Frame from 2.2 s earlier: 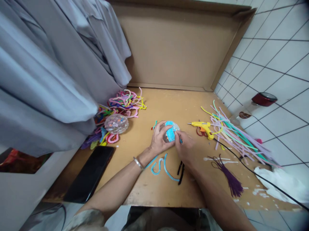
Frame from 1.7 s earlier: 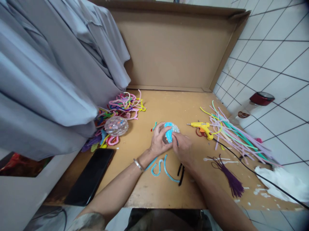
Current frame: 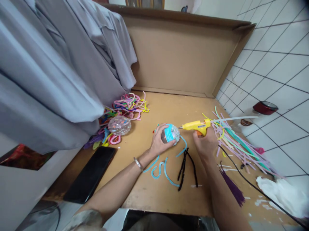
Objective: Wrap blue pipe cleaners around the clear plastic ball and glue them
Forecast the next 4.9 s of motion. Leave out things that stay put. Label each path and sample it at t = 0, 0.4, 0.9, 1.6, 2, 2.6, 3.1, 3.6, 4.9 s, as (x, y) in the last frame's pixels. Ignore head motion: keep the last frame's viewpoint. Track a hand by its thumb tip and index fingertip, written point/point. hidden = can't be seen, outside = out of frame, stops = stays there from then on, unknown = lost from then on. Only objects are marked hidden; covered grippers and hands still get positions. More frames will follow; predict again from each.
yellow hot glue gun: (197, 126) (192, 128) (191, 127) (191, 127) (191, 128) (192, 127) (193, 127) (193, 127) (200, 125)
right hand: (198, 131)/(201, 130) (193, 132)/(196, 134) (193, 132)/(195, 133) (195, 132)/(195, 133) (195, 133)/(195, 133) (197, 132)/(196, 133) (197, 132)/(197, 133) (196, 132)/(196, 132) (198, 130)/(201, 132)

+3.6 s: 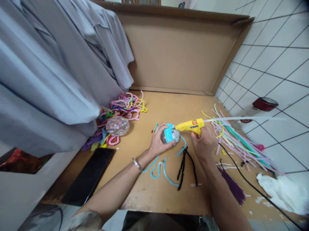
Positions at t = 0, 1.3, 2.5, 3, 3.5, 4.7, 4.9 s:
yellow hot glue gun: (191, 126) (198, 123) (200, 130) stops
light blue pipe cleaner: (185, 145) (185, 145) (185, 145) (181, 145) (190, 132) (188, 135) (189, 135)
right hand: (195, 131)/(195, 131) (197, 129)/(200, 130) (188, 136)/(187, 138) (183, 142)/(178, 145) (194, 130)/(189, 130) (184, 131)/(183, 130) (185, 131)/(184, 130)

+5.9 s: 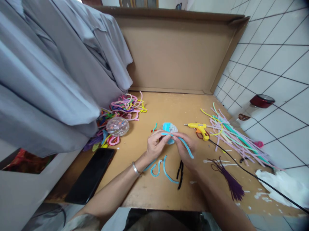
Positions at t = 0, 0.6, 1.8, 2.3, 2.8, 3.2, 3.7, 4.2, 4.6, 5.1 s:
light blue pipe cleaner: (181, 139) (174, 136) (165, 127) (173, 148) (178, 150) (185, 142) (178, 146) (177, 146) stops
left hand: (169, 136)/(171, 137) (164, 127)/(163, 133) (162, 124)/(155, 132) (168, 133)/(164, 139) (166, 130)/(165, 135) (174, 143)/(172, 125) (173, 143)/(170, 128) (173, 143)/(170, 129) (173, 143)/(170, 129) (173, 144)/(171, 133)
right hand: (174, 136)/(170, 135) (174, 137)/(173, 142) (183, 154)/(177, 151) (170, 143)/(161, 140) (174, 141)/(167, 139) (177, 136)/(173, 135) (173, 141)/(170, 139) stops

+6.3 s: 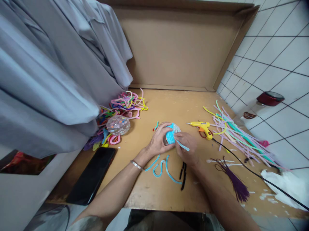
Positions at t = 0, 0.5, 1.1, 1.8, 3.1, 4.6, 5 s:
light blue pipe cleaner: (181, 144) (180, 144) (180, 144) (181, 143) (185, 143) (179, 136) (181, 132)
right hand: (177, 139)/(173, 140) (177, 139)/(173, 139) (177, 139)/(173, 140) (178, 139)/(173, 138) (178, 137)/(172, 137) (179, 135)/(175, 130) (183, 130)/(181, 126)

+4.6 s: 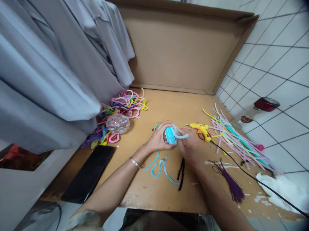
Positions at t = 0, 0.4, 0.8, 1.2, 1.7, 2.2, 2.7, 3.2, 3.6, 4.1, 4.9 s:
yellow hot glue gun: (200, 128) (200, 128) (200, 128) (200, 128) (200, 128) (202, 127) (196, 122) (193, 124) stops
light blue pipe cleaner: (179, 137) (181, 133) (182, 128) (183, 116) (184, 123) (180, 119) (174, 115) (176, 116) (179, 119) stops
right hand: (180, 135)/(176, 131) (183, 131)/(181, 127) (175, 130)/(171, 129) (175, 126)/(174, 131) (192, 124)/(196, 122) (201, 129)/(209, 129) (196, 128)/(201, 128) (193, 129)/(197, 128) (193, 129)/(196, 129) (195, 129)/(198, 129) (196, 129)/(198, 130)

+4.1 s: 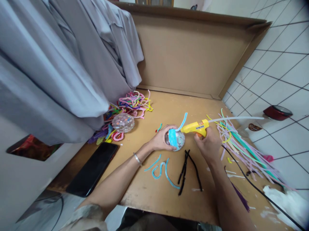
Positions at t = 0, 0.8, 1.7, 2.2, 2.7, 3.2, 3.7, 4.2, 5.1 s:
yellow hot glue gun: (196, 127) (197, 127) (199, 127) (197, 127) (197, 127) (198, 127) (197, 127) (200, 126) (205, 135)
light blue pipe cleaner: (183, 123) (184, 123) (184, 122) (184, 122) (185, 123) (185, 123) (185, 123) (184, 122) (190, 131)
right hand: (198, 134)/(201, 134) (199, 133)/(202, 134) (200, 133)/(203, 135) (198, 133)/(201, 134) (199, 133)/(201, 134) (199, 133)/(202, 135) (199, 133)/(202, 136) (200, 133)/(204, 135) (182, 139)/(182, 131)

